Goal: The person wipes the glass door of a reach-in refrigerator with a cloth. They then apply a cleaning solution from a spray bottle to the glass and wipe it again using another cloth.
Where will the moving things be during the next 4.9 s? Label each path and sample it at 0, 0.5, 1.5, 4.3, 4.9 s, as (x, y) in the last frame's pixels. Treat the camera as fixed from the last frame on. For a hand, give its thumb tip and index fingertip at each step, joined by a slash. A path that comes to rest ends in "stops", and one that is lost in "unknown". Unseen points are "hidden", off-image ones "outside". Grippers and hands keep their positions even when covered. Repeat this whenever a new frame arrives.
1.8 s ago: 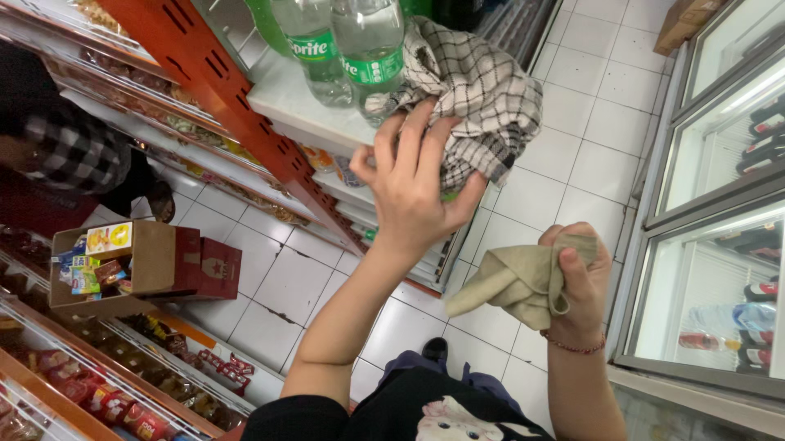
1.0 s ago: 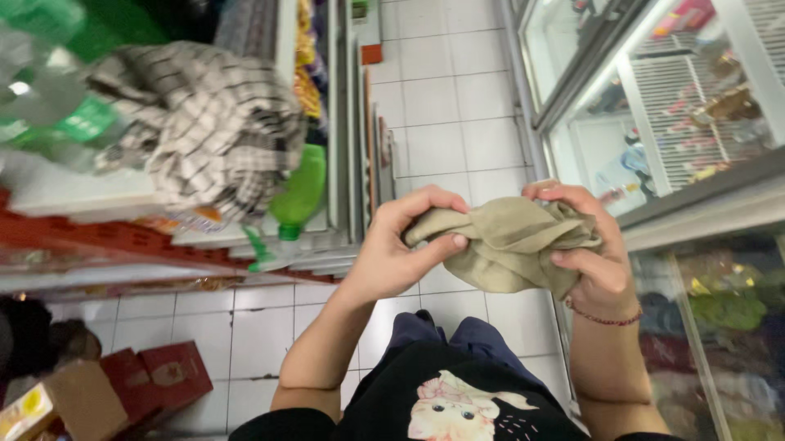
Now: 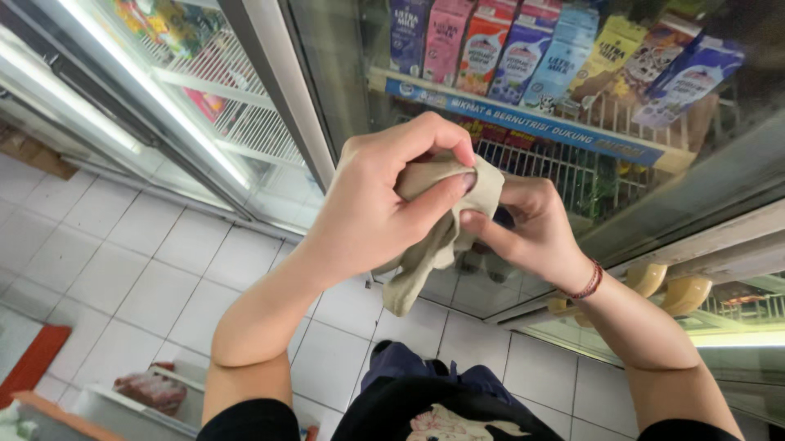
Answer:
olive green cloth: (439, 220) (440, 110) outside outside outside
left hand: (467, 176)/(459, 159) (394, 66)/(398, 3) outside unknown
right hand: (462, 217)/(454, 199) (466, 115)/(522, 51) outside unknown

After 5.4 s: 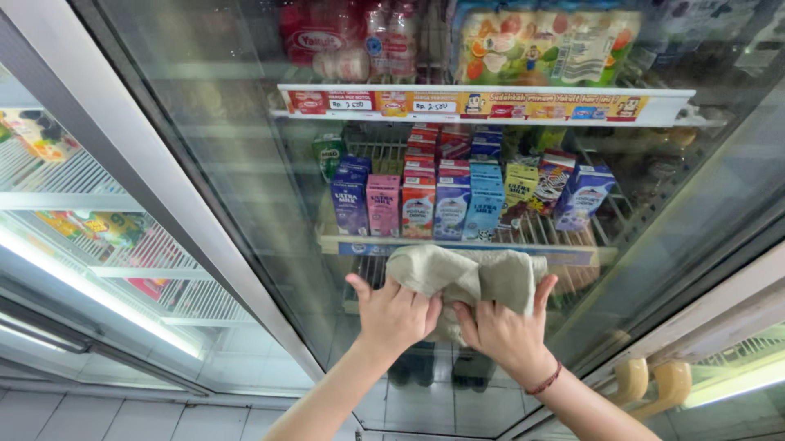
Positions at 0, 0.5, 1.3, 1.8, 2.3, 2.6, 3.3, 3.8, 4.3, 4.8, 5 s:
olive green cloth: (466, 279) (364, 182) (277, 105) (151, 34) (136, 80) (261, 232) (337, 230) (463, 209) (528, 296) (679, 280) (685, 243)
left hand: (446, 281)/(432, 266) (379, 2)/outside (275, 103)/(243, 30) (149, 32)/outside outside (248, 230)/(233, 199) (332, 122)/(325, 71) (450, 230)/(436, 188) (527, 297)/(517, 270) (672, 205)/(659, 164) (662, 251)/(657, 216)
right hand: (458, 293)/(481, 272) (407, 60)/outside (297, 131)/(304, 36) (181, 81)/outside outside (266, 250)/(259, 203) (366, 130)/(385, 71) (462, 247)/(474, 201) (524, 313)/(528, 282) (736, 213)/(749, 182) (669, 262)/(696, 221)

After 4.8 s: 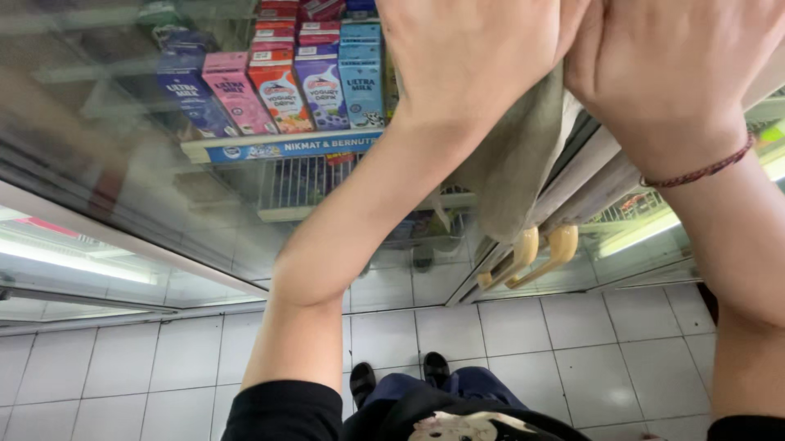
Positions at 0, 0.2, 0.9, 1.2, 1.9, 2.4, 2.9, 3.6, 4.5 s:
olive green cloth: (527, 147) (547, 100) (564, 197) (476, 232) (348, 190) (230, 207) (192, 256) (210, 245) (306, 250)
left hand: (520, 47)/outside (519, 114)/(508, 66) (567, 104)/(566, 100) (462, 244)/(477, 222) (336, 216)/(331, 191) (211, 221)/(202, 196) (199, 269)/(183, 248) (198, 253)/(183, 233) (308, 253)/(285, 235)
right hand: (591, 49)/outside (536, 127)/(565, 70) (614, 128)/(640, 82) (493, 252)/(487, 228) (354, 227)/(354, 200) (252, 233)/(241, 209) (214, 276)/(198, 254) (218, 260)/(211, 242) (323, 279)/(324, 256)

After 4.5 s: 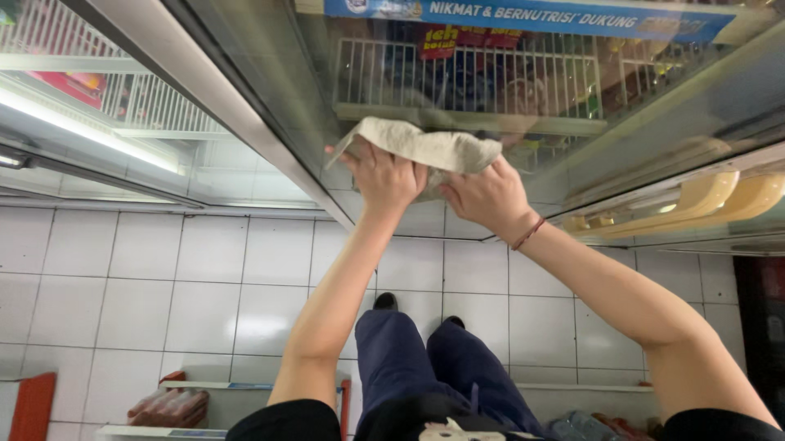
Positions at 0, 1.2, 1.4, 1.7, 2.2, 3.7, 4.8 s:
olive green cloth: (423, 147) (481, 186) (522, 192) (507, 187) (510, 204) (469, 234) (472, 208)
left hand: (424, 151)/(398, 123) (521, 192)/(514, 168) (543, 210)/(562, 201) (534, 192)/(540, 180) (528, 208)/(537, 199) (468, 238)/(475, 232) (496, 194)/(488, 179)
right hand: (441, 186)/(446, 158) (569, 225)/(597, 232) (577, 227)/(597, 231) (580, 227)/(599, 229) (578, 229)/(598, 228) (521, 246)/(524, 241) (486, 236)/(490, 230)

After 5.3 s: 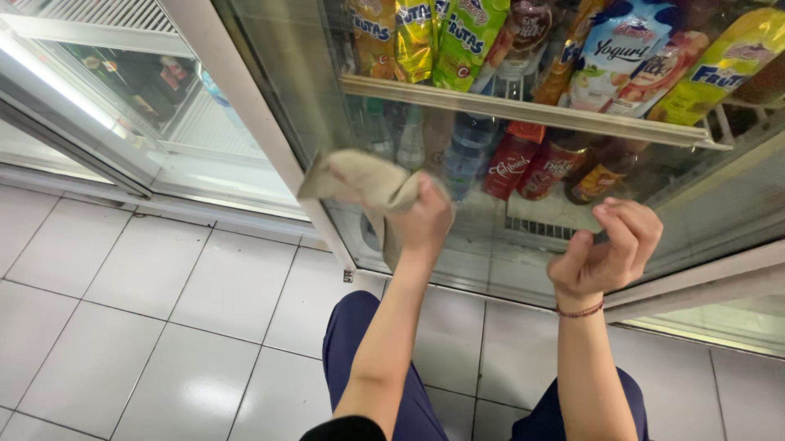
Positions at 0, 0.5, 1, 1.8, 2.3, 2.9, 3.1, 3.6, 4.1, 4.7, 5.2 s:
olive green cloth: (368, 190) (320, 59) outside (276, 127) (340, 260) (462, 267) (478, 254) (531, 290) (628, 263) (529, 271) (452, 291)
left hand: (436, 179)/(427, 171) (393, 56)/(336, 11) (526, 13)/outside (305, 68)/(230, 23) (373, 258)/(358, 250) (485, 282)/(491, 269) (486, 261)/(500, 243) (526, 300)/(538, 277) (619, 283)/(634, 272) (529, 277)/(531, 262) (469, 278)/(467, 285)
right hand: (590, 229)/(600, 212) (521, 196)/(533, 175) (491, 196)/(532, 166) (492, 200)/(521, 179) (440, 269)/(439, 261) (562, 314)/(563, 303) (589, 318)/(590, 307) (636, 344)/(638, 332) (640, 346)/(642, 335) (591, 330)/(590, 316) (542, 317)/(537, 307)

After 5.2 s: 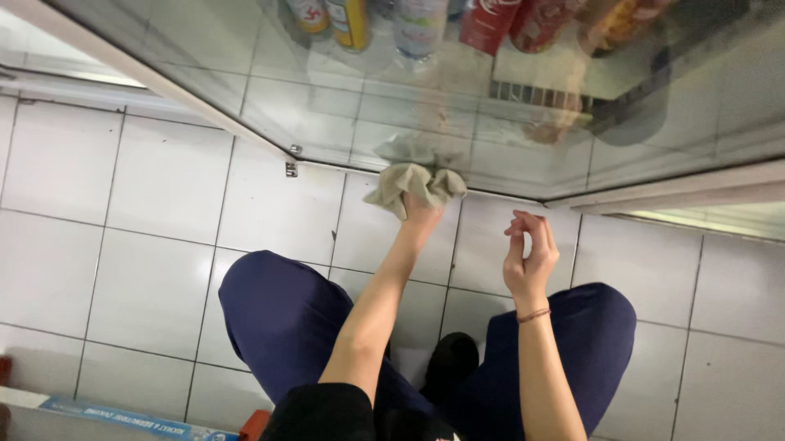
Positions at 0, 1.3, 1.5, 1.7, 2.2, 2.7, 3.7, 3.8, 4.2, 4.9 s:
olive green cloth: (415, 186) (240, 132) (246, 164) (258, 153) (177, 144) hidden hidden hidden hidden hidden
left hand: (435, 168)/(433, 178) (299, 121)/(271, 106) (293, 141)/(268, 135) (301, 134)/(269, 125) (127, 182)/(148, 129) unknown
right hand: (520, 227)/(515, 214) (323, 198)/(304, 188) (317, 197)/(299, 188) (325, 195)/(309, 186) (281, 138)/(262, 119) unknown

